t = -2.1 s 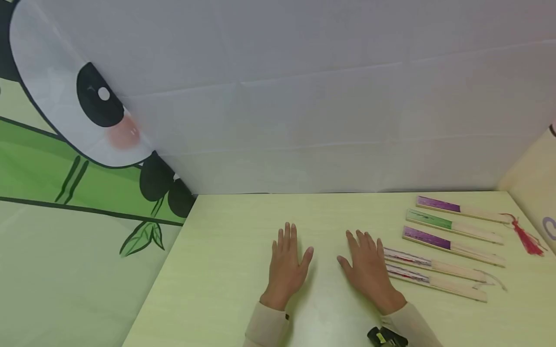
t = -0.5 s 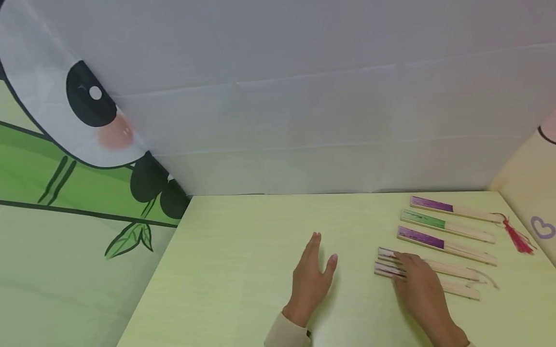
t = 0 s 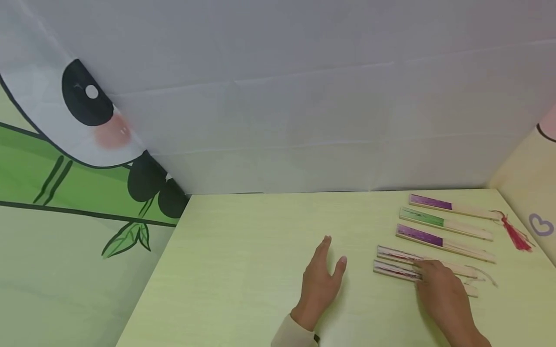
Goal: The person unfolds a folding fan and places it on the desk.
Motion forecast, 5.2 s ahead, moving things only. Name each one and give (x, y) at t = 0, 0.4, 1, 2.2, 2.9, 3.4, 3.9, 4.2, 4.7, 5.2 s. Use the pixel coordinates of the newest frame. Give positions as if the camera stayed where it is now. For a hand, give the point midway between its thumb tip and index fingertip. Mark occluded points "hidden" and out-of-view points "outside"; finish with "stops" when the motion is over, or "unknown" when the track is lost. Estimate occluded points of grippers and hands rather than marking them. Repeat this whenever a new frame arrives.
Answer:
white folding fan with red blossoms: (420, 278) (423, 278) (425, 282) (384, 295) (374, 292) (368, 287) (365, 279) (363, 276) (360, 267) (357, 260)
left hand: (328, 245) (340, 249) (358, 258) (373, 287) (366, 284) (357, 277) (350, 274) (345, 271) (335, 264) (326, 261)
right hand: (406, 272) (416, 277) (416, 282) (377, 292) (368, 284) (365, 278) (368, 275) (368, 273) (371, 269) (374, 265)

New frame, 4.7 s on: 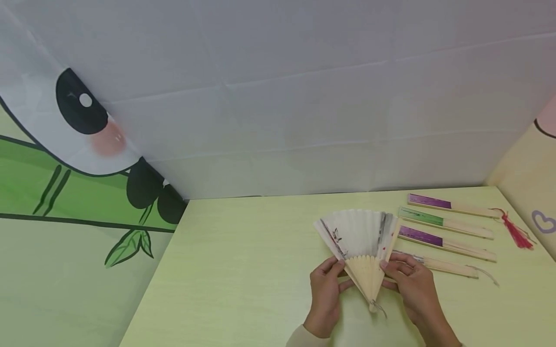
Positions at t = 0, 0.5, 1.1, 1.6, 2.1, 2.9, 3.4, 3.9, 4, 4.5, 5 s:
white folding fan with red blossoms: (362, 256) (359, 250) (353, 241) (342, 234) (330, 229) (311, 224) (289, 224) (276, 227) (274, 227) (265, 226) (263, 225)
left hand: (338, 257) (328, 254) (315, 250) (303, 249) (291, 248) (270, 248) (249, 248) (237, 248) (235, 247) (226, 244) (227, 239)
right hand: (372, 259) (375, 255) (372, 249) (365, 245) (354, 242) (335, 242) (311, 240) (297, 238) (295, 237) (284, 234) (281, 232)

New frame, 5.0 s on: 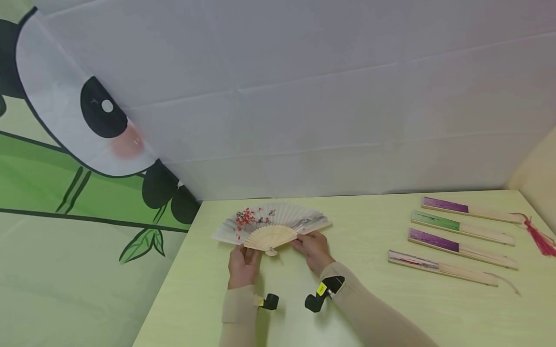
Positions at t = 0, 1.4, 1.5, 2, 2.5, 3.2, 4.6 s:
left hand: (236, 240) (247, 247) (254, 247) (280, 249) (306, 255) (331, 259) (375, 271)
right hand: (290, 234) (313, 235) (315, 236) (332, 236) (353, 236) (394, 238) (440, 268)

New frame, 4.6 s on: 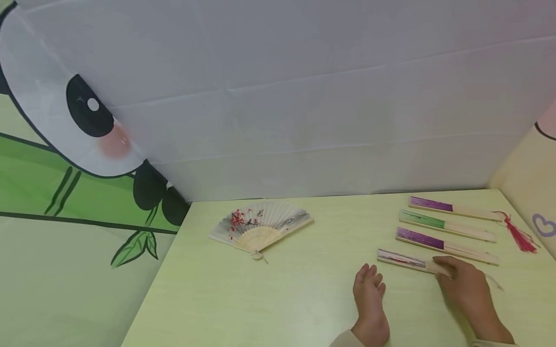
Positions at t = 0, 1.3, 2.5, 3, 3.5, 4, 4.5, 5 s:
white folding fan with red blossoms: (430, 267) (399, 276) (368, 256) (361, 247) (357, 241) (352, 235) (349, 231) (344, 228)
left hand: (364, 269) (388, 271) (349, 257) (335, 253) (324, 252) (317, 250) (312, 250) (305, 249)
right hand: (427, 265) (391, 272) (374, 256) (374, 251) (376, 247) (374, 244) (373, 242) (369, 242)

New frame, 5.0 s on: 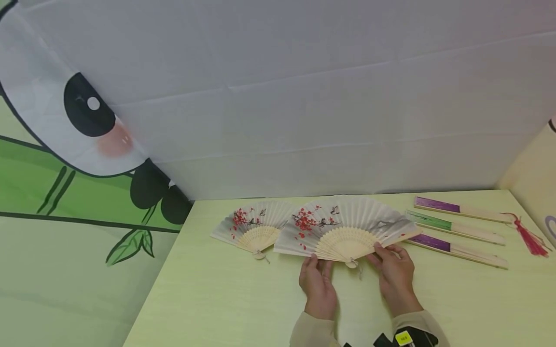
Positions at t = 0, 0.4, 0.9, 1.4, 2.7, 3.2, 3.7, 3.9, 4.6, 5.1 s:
left hand: (307, 250) (304, 249) (303, 251) (297, 251) (328, 261) unknown
right hand: (373, 243) (370, 243) (365, 239) (365, 241) (415, 241) (433, 241) (453, 244) (454, 244) (447, 246) (445, 253)

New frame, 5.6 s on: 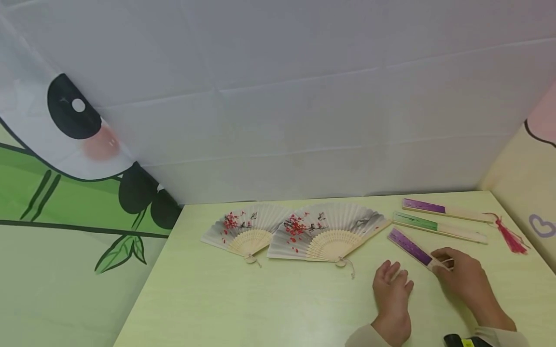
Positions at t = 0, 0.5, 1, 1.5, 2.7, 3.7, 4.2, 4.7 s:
purple floral folding fan: (433, 263) (414, 261) (396, 266) (388, 270) (394, 262) (407, 261) (413, 261) (418, 260)
left hand: (389, 265) (385, 263) (385, 261) (377, 265) (363, 266) (364, 276) (366, 278) (367, 279)
right hand: (424, 259) (405, 257) (386, 261) (382, 262) (409, 265) (435, 273) (445, 279) (450, 282)

